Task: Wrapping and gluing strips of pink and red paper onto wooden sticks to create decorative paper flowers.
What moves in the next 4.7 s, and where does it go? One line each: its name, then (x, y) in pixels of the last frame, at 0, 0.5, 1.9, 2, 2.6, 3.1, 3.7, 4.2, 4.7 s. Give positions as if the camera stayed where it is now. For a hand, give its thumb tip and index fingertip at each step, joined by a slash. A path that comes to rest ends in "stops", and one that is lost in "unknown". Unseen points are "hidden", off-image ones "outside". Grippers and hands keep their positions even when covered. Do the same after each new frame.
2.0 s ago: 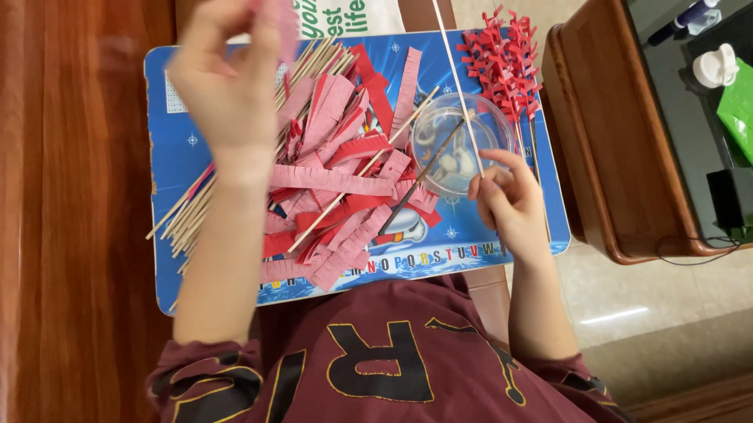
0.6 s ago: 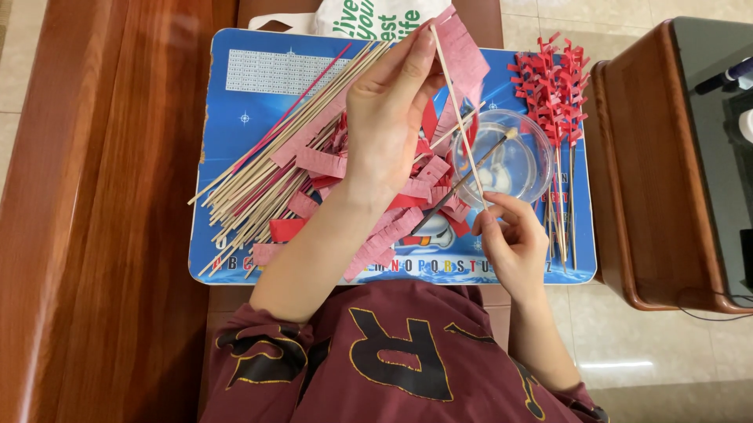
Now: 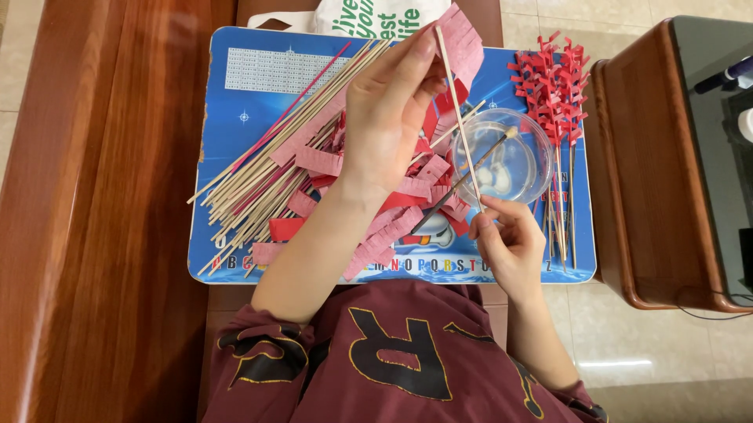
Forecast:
red-sided wooden stick: (461, 123) (465, 127) (462, 130) (462, 130) (449, 138) (447, 144) (446, 158) (457, 161) (455, 162)
fringed pink and red paper strip: (464, 56) (465, 56) (459, 77) (454, 79) (464, 104) (445, 141) (429, 154) (436, 146) (430, 147)
left hand: (421, 52)/(436, 29) (427, 62)/(436, 38) (421, 57)/(428, 37) (421, 58)/(427, 38) (413, 62)/(423, 43) (412, 63)/(423, 44) (418, 67)/(440, 72) (425, 76)/(448, 79) (424, 73)/(449, 79)
right hand: (483, 220)/(485, 199) (485, 219)/(488, 199) (493, 205)/(499, 194) (490, 205)/(497, 194) (477, 218)/(476, 201) (477, 223)/(471, 205) (470, 236)/(462, 217) (476, 223)/(469, 207) (473, 225)/(465, 209)

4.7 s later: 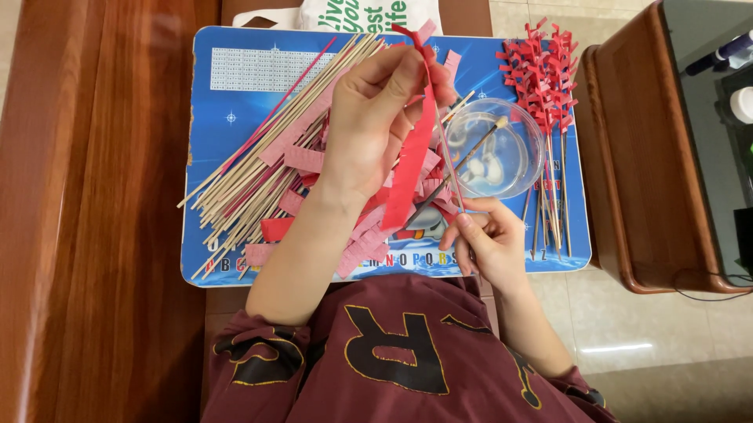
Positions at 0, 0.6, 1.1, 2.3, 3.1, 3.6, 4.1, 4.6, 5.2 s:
red-sided wooden stick: (446, 153) (436, 167) (445, 177) (438, 163) (451, 161) (475, 150) (478, 140) (494, 141) (493, 138)
fringed pink and red paper strip: (418, 139) (407, 148) (421, 148) (452, 122) (449, 122) (504, 125) (508, 119) (520, 117) (511, 115)
left hand: (408, 62)/(434, 67) (411, 78)/(435, 92) (407, 98)/(433, 125) (417, 76)/(429, 62) (436, 93)/(448, 73) (493, 115)/(500, 87) (497, 105)/(502, 83) (497, 102)/(527, 95) (491, 109)/(511, 100)
right hand: (468, 216)/(459, 200) (458, 228)/(439, 219) (466, 226)/(446, 223) (444, 214)/(442, 183) (463, 199)/(449, 188) (590, 28)/(573, 26) outside/(543, 18) (553, 11)/(550, 22) (594, 3)/(540, 20)

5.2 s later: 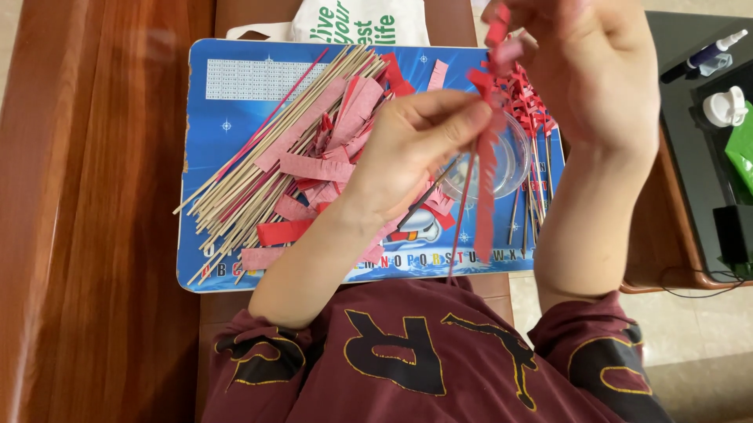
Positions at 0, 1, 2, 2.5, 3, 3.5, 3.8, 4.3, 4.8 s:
red-sided wooden stick: (474, 141) (417, 121) (420, 144) (426, 141) (418, 137) (432, 134) (433, 139) (442, 138) (432, 132)
fringed pink and red paper strip: (489, 120) (414, 85) (426, 104) (431, 100) (419, 91) (437, 86) (434, 83) (448, 87) (429, 77)
left hand: (472, 115)/(490, 106) (391, 79)/(410, 72) (398, 84)/(423, 80) (408, 97)/(429, 91) (404, 94)/(416, 77) (418, 108)/(435, 97) (417, 109)/(431, 97) (430, 118)/(443, 103) (425, 112)/(434, 105)
right hand: (556, 16)/(510, 33) (428, 184)/(438, 177) (437, 190)/(416, 192) (444, 188)/(419, 191) (424, 191)/(410, 180) (441, 183)/(423, 183) (451, 182)/(425, 187) (453, 180)/(426, 193) (445, 173)/(435, 169)

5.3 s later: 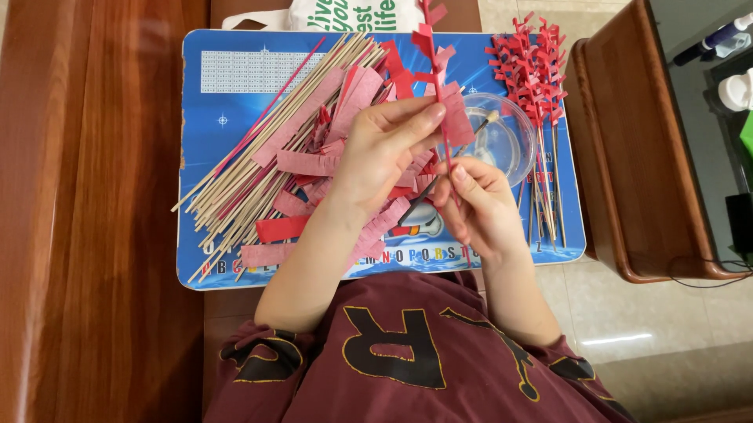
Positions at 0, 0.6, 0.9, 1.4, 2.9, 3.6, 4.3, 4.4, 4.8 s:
red-sided wooden stick: (444, 123) (436, 137) (442, 144) (462, 123) (470, 99) (481, 105) (482, 112) (477, 107) (477, 105)
fringed pink and red paper strip: (439, 65) (428, 65) (432, 65) (461, 58) (457, 56) (476, 60) (481, 52) (474, 50) (475, 50)
left hand: (428, 113)/(442, 100) (426, 111)/(435, 107) (435, 114)/(441, 113) (461, 96)/(464, 96) (459, 85)/(470, 77) (472, 109)/(492, 110) (481, 120)/(495, 119) (476, 113)/(491, 110) (471, 113)/(490, 106)
right hand: (462, 168)/(441, 170) (513, 143)/(503, 146) (512, 141)/(502, 145) (561, 117)/(531, 123) (483, 153)/(487, 149) (492, 160)/(481, 157) (486, 168)/(462, 170) (473, 170)/(466, 160) (472, 172)/(471, 167)

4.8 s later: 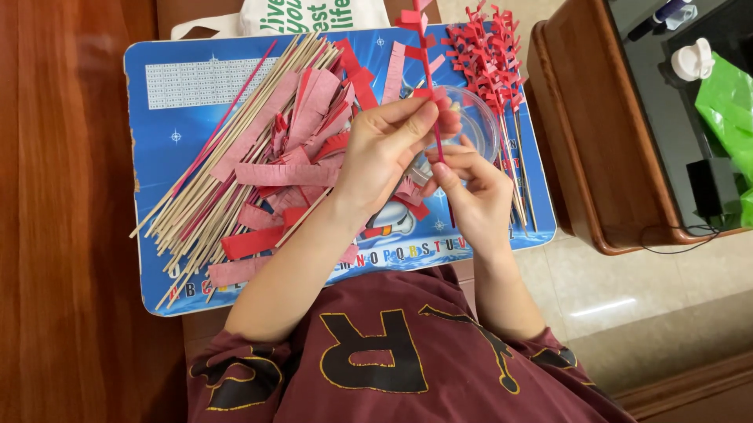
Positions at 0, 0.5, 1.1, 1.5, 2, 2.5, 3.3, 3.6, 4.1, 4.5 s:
red-sided wooden stick: (432, 100) (441, 112) (439, 102) (448, 109) (451, 120) (449, 122) (448, 124) (446, 124) (436, 113) (441, 115)
fringed pink and red paper strip: (424, 45) (437, 45) (437, 45) (447, 47) (461, 56) (461, 60) (460, 61) (457, 62) (429, 57) (424, 54)
left hand: (424, 110)/(444, 100) (428, 123)/(449, 115) (430, 116)/(447, 112) (435, 130)/(456, 126) (441, 135)/(459, 129) (442, 136)/(456, 129) (452, 147)/(446, 134) (453, 149)/(444, 136) (446, 133)/(433, 126) (443, 133)/(434, 110)
right hand: (436, 168)/(435, 163) (449, 177)/(428, 188) (439, 173)/(420, 182) (456, 172)/(430, 194) (525, 150)/(496, 131) (526, 151)/(487, 143) (519, 158)/(481, 141) (516, 159)/(477, 147) (485, 160)/(476, 148) (456, 165)/(466, 159)

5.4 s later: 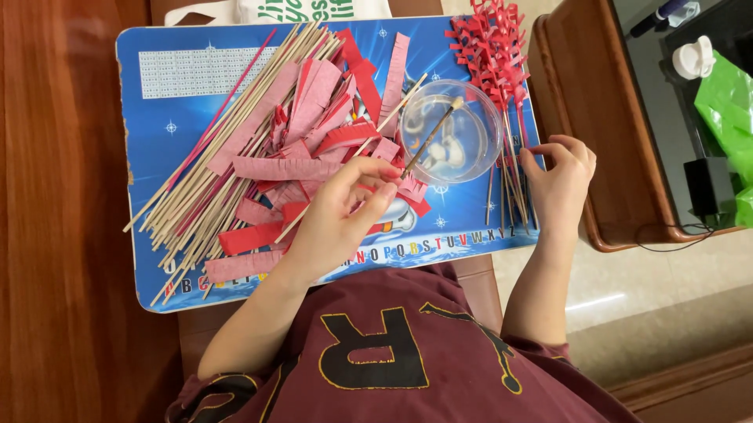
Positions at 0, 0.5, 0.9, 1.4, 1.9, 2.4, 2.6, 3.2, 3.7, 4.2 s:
red-sided wooden stick: (220, 112) (220, 112) (222, 105) (199, 109) (272, 72) (672, 80) (660, 93) (568, 111) stops
left hand: (391, 193)/(397, 177) (280, 136)/(273, 125) (241, 77)/(238, 77) (245, 77)/(239, 76) (392, 144)/(399, 131) (324, 87)/(317, 56) (317, 91)/(300, 57) (303, 75)/(299, 70) (310, 78)/(304, 69) (322, 78)/(311, 76)
right hand: (524, 153)/(533, 153) (522, 141)/(522, 138) (497, 131)/(496, 129) (487, 136)/(485, 130) (439, 166)/(446, 137) (505, 125)/(503, 118) (505, 130)/(504, 122) (498, 125)/(496, 120) (484, 123)/(480, 114) (485, 121)/(482, 113)

